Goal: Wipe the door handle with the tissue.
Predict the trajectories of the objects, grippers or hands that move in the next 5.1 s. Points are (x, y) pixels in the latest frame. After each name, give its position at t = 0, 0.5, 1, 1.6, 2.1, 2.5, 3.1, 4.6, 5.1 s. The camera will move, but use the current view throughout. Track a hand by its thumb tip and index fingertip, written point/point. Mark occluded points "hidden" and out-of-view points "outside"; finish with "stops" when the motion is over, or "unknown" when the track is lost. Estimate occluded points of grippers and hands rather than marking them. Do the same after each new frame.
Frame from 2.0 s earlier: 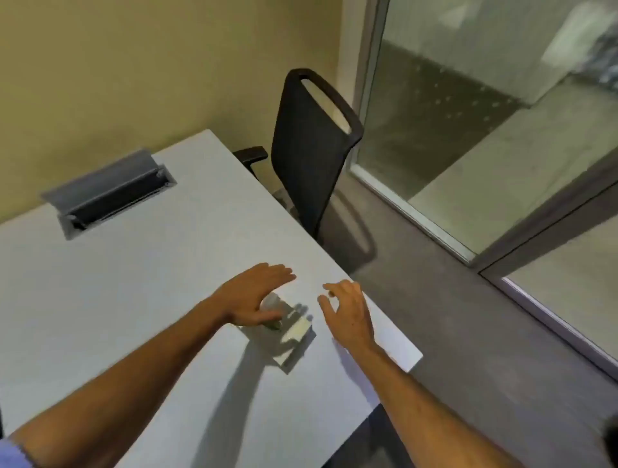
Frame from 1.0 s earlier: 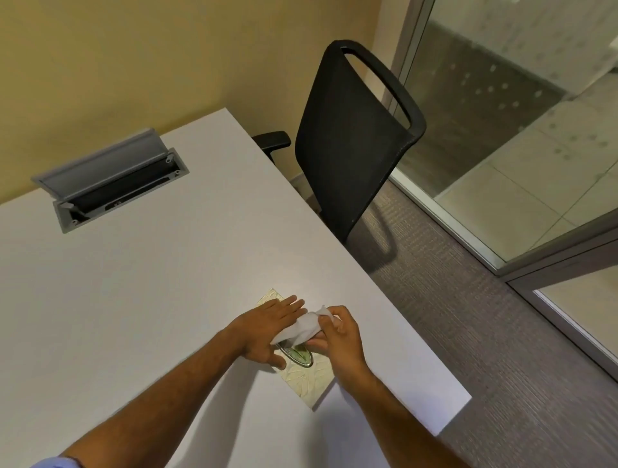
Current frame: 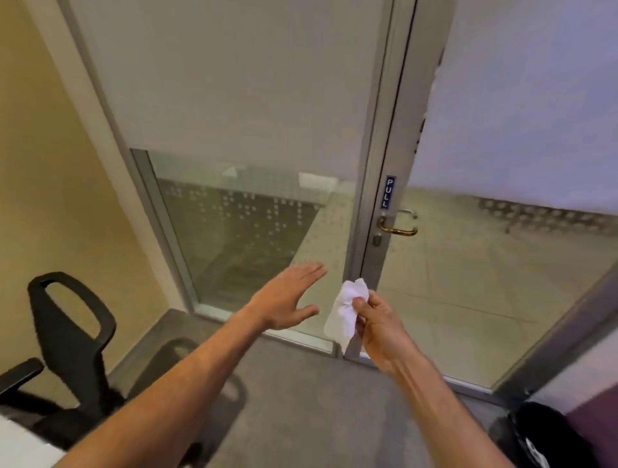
white paper tissue: (346, 311) (453, 233) (435, 209) (414, 224) (416, 231) (408, 230) hidden (408, 235) (380, 225)
left hand: (318, 307)/(322, 267) (407, 224)/(417, 197) (404, 183)/(419, 166) (407, 175)/(421, 163) (408, 175)/(420, 166) (408, 174)/(418, 168) stops
right hand: (352, 302)/(344, 293) (458, 224)/(453, 219) (436, 212)/(435, 202) (429, 223)/(421, 227) (424, 234)/(420, 233) (409, 238)/(409, 233) (388, 241)/(386, 228) (414, 240)/(410, 236) (379, 230)/(380, 223)

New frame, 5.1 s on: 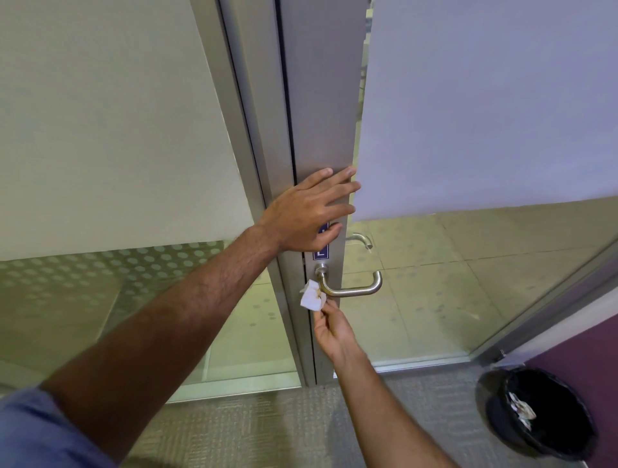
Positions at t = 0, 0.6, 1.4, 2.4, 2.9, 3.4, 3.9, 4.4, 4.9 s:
white paper tissue: (313, 296) (351, 303) (325, 280) (323, 284) (337, 290) (351, 297) (393, 257) (375, 272) (417, 285)
left hand: (336, 219)/(347, 207) (335, 221)/(346, 207) (338, 222)/(347, 209) (337, 221)/(346, 209) (336, 217)/(345, 209) (336, 220)/(346, 208) (336, 219)/(344, 206) (337, 219)/(346, 206) (401, 251)/(414, 216)
right hand: (314, 305)/(313, 292) (356, 303)/(352, 300) (328, 292)/(327, 291) (328, 278)/(324, 282) (324, 301)/(314, 279) (369, 304)/(355, 297) (399, 265)/(397, 253) (381, 270)/(377, 283) (421, 283)/(409, 285)

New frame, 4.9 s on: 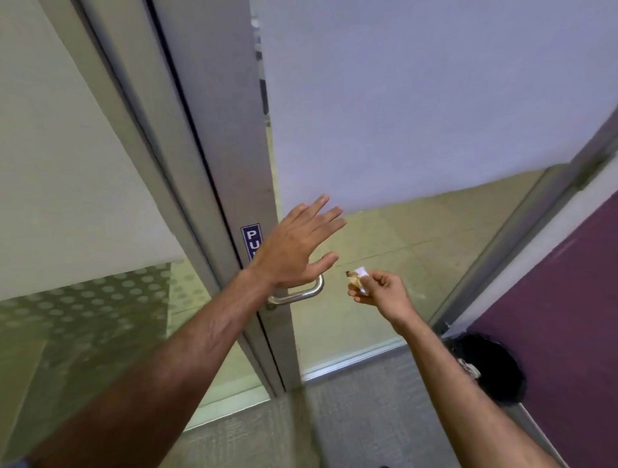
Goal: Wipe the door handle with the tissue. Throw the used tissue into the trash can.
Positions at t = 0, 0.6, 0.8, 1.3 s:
white paper tissue: (358, 280) (530, 297) (547, 312) (515, 364)
left hand: (335, 251)/(342, 217) (508, 288)/(502, 257) (532, 306)/(524, 284) (502, 355)/(497, 336)
right hand: (362, 277)/(350, 281) (541, 304)/(536, 300) (550, 310)/(553, 321) (520, 367)/(518, 365)

